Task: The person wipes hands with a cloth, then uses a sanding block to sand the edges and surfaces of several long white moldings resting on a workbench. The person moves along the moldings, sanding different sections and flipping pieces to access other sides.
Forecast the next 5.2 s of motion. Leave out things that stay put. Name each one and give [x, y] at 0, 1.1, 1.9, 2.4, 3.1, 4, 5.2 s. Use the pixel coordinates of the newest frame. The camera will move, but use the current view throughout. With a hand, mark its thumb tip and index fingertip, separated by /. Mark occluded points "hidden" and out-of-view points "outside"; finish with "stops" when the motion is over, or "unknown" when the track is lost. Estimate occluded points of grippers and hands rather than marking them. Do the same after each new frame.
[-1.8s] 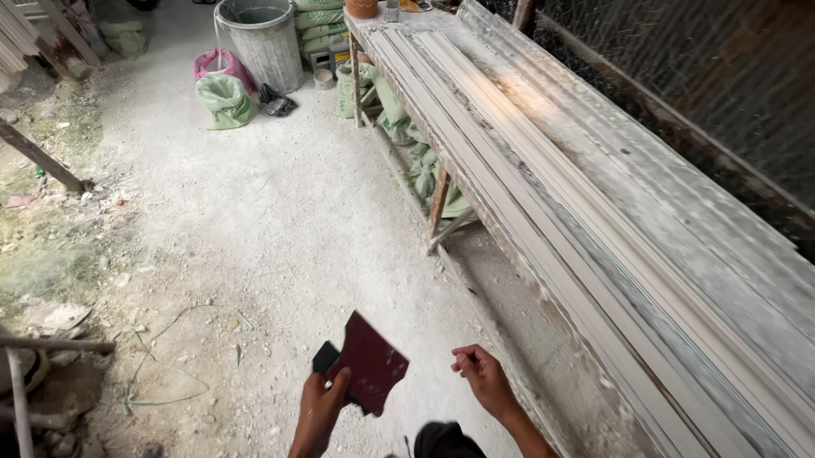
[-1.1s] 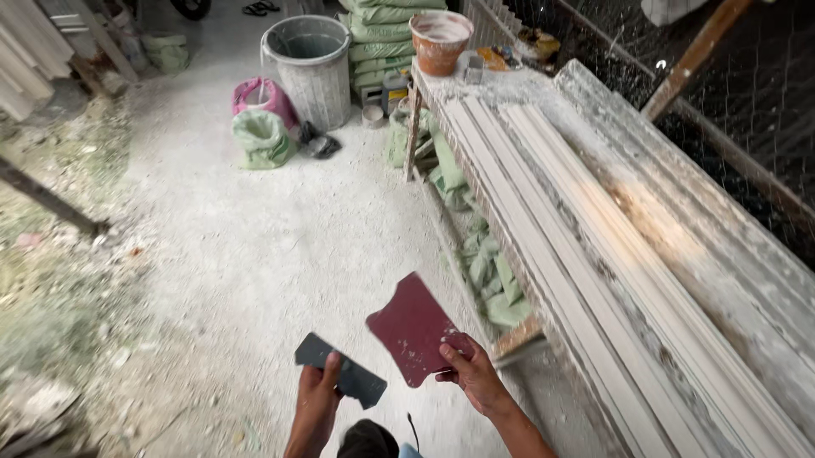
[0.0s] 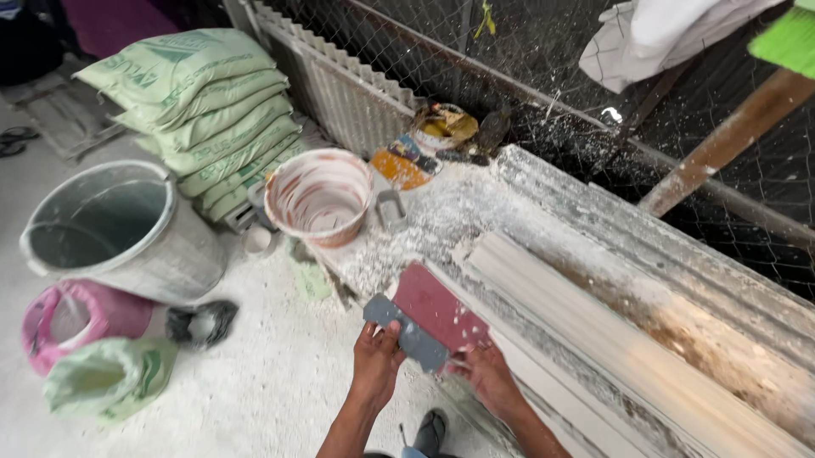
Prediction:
maroon plastic scraper: [441, 309] [410, 168] [409, 157] stops
dark gray plastic scraper: [407, 333] [399, 179] [397, 171] stops
white cloth: [662, 36] [662, 36] [662, 36] outside [628, 67] outside outside
left hand: [395, 324]/[394, 312] [393, 186]/[385, 187] [529, 80]/[537, 76] [643, 16]/[656, 24] [473, 218]/[487, 228] [405, 377]/[422, 392] outside
right hand: [469, 345]/[463, 333] [531, 252]/[528, 250] [546, 243]/[546, 245] [594, 205]/[593, 200] [632, 88]/[620, 96] outside outside

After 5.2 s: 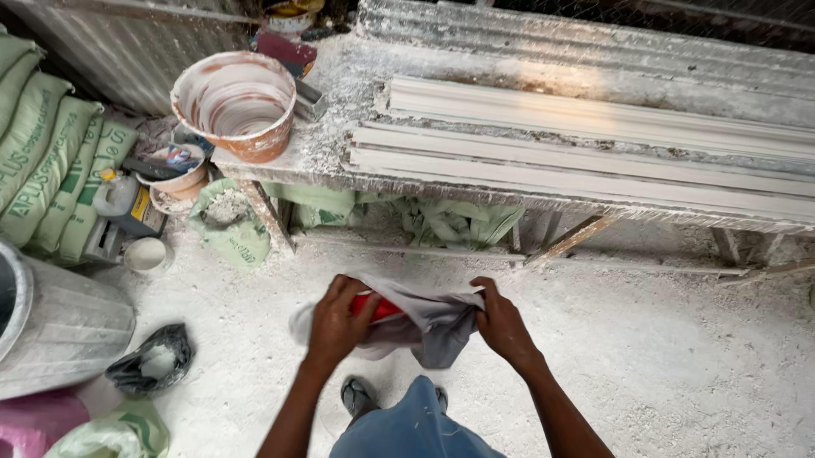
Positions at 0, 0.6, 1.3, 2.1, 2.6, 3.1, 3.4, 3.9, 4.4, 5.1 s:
white cloth: [405, 318] [461, 310] [434, 267] [422, 280] [401, 260] [466, 302] [471, 291] [436, 273] [430, 284] [425, 283]
left hand: [377, 299]/[369, 286] [382, 339]/[388, 324] [459, 254]/[468, 249] [420, 224]/[424, 225] [391, 220]/[395, 221] [495, 279]/[503, 279] [473, 244]/[479, 245] [436, 232]/[442, 234] [440, 241]/[449, 242] [412, 235]/[418, 237]
right hand: [481, 313]/[475, 289] [534, 270]/[528, 264] [441, 232]/[427, 225] [422, 246]/[413, 256] [424, 300]/[415, 274] [468, 179]/[464, 160] [468, 201]/[469, 189] [449, 237]/[450, 226] [495, 225]/[463, 203] [421, 272]/[430, 248]

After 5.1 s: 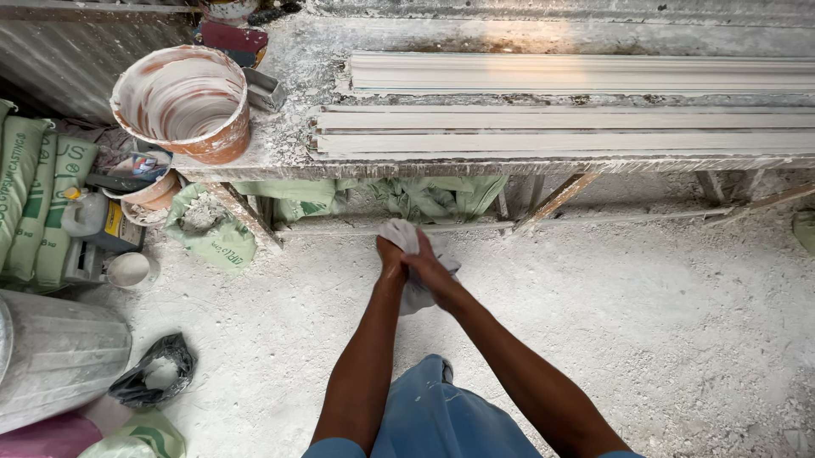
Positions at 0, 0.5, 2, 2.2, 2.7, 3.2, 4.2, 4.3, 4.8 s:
white cloth: [410, 265] [392, 261] [387, 272] [393, 247] [410, 272] [397, 286] [414, 238] [414, 239] [432, 264]
left hand: [391, 218]/[398, 219] [413, 232]/[424, 231] [391, 232]/[370, 206] [411, 220]/[387, 179] [428, 234]/[405, 175] [375, 152]/[389, 146] [460, 224]/[432, 188] [462, 235]/[440, 197] [415, 154]/[387, 131]
right hand: [403, 256]/[411, 229] [409, 260]/[414, 204] [417, 254]/[416, 249] [420, 246]/[403, 244] [427, 258]/[420, 248] [391, 235]/[383, 230] [444, 195]/[429, 185] [451, 192]/[438, 184] [431, 217]/[418, 209]

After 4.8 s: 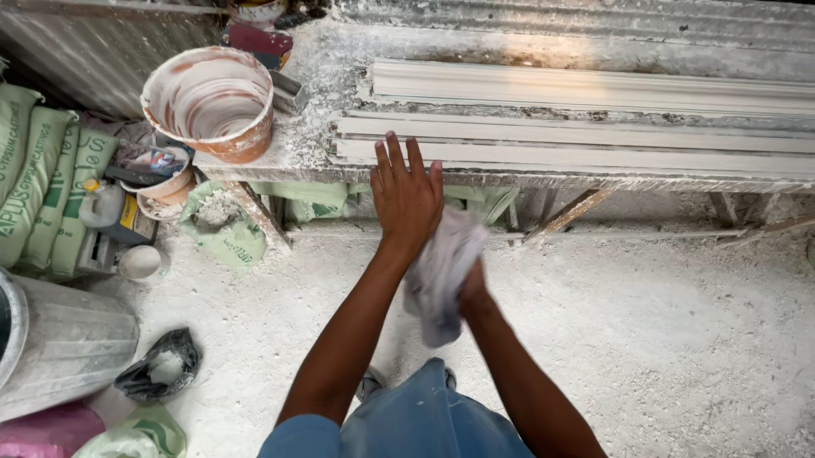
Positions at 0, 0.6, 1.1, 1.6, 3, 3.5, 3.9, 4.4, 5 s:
white cloth: [446, 271] [413, 275] [426, 276] [443, 260] [419, 247] [395, 249] [423, 269] [383, 282] [338, 266]
left hand: [435, 161]/[407, 137] [433, 194]/[409, 176] [413, 230]/[404, 196] [383, 207]/[429, 196] [407, 225]/[411, 222] [373, 221]/[387, 216] [396, 252]/[412, 249] [355, 216]/[369, 206] [347, 234]/[366, 224]
right hand: [447, 224]/[434, 216] [435, 220]/[427, 204] [438, 219]/[421, 213] [471, 206]/[444, 201] [419, 222]/[405, 212] [383, 280]/[387, 248] [424, 248]/[396, 238] [372, 287]/[378, 265] [396, 272]/[393, 228]

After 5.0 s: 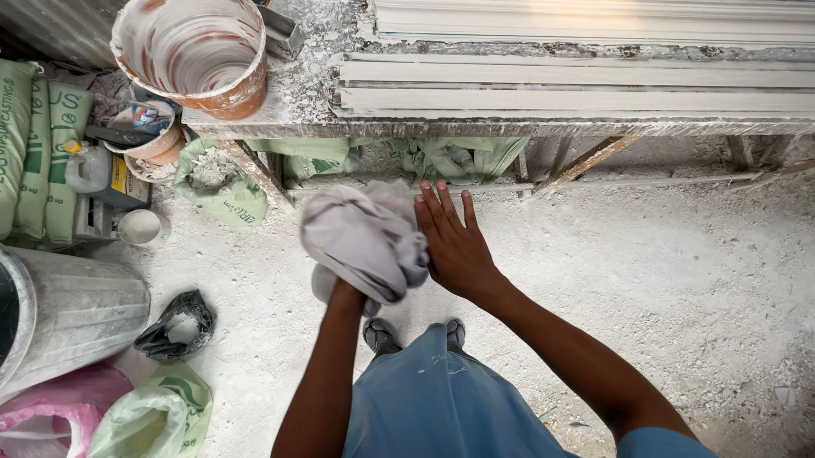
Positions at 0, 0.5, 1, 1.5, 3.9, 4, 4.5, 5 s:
white cloth: [363, 242] [380, 253] [450, 195] [496, 130] outside outside hidden hidden
left hand: [373, 208]/[390, 195] [386, 203]/[399, 189] [496, 162]/[485, 135] [459, 80]/[442, 73] outside outside [397, 36]/[398, 41] [245, 30]/[238, 27]
right hand: [423, 244]/[420, 199] [381, 269]/[369, 229] [424, 197]/[415, 176] [433, 169]/[420, 153] outside outside [443, 32]/[433, 38] [398, 50]/[389, 54]

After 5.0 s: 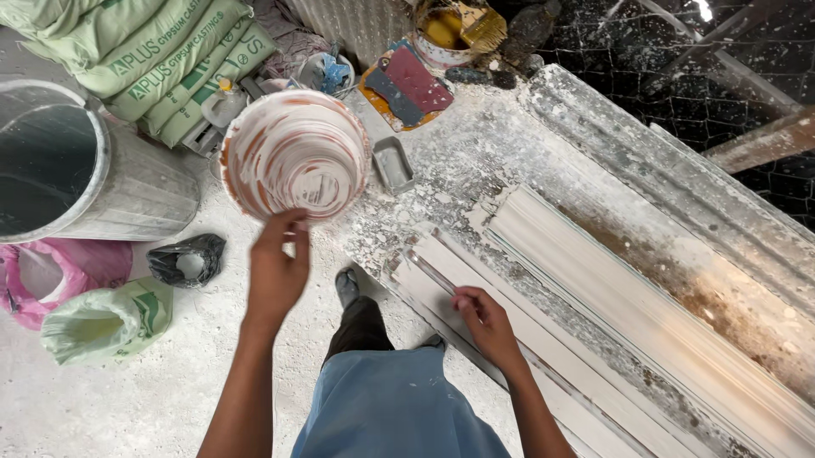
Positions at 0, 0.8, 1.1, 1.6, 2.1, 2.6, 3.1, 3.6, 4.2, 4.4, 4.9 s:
plaster-coated orange bucket: [295, 156] [316, 164] [323, 171] [318, 171] [321, 161] [321, 165] [253, 71] [285, 148] [277, 135] stops
small gray rectangular container: [392, 164] [412, 166] [418, 168] [435, 166] [313, 163] [306, 165] [265, 97] [297, 166] [288, 155] stops
left hand: [305, 228]/[305, 215] [231, 160]/[238, 169] [242, 155]/[240, 171] [238, 141]/[241, 169] [240, 134]/[232, 141] [235, 157]/[231, 166] [209, 107]/[206, 123] [271, 163]/[266, 170] [273, 148]/[266, 146] [275, 141]/[267, 132] [388, 171]/[384, 153]
right hand: [461, 301]/[454, 291] [405, 199]/[406, 190] [413, 192]/[411, 180] [445, 157]/[444, 157] [316, 150]/[312, 146] [281, 167]/[287, 169] [303, 97]/[304, 96] [349, 164]/[352, 163] [368, 159]/[371, 161] [369, 165]/[374, 167] [468, 256]/[474, 247]

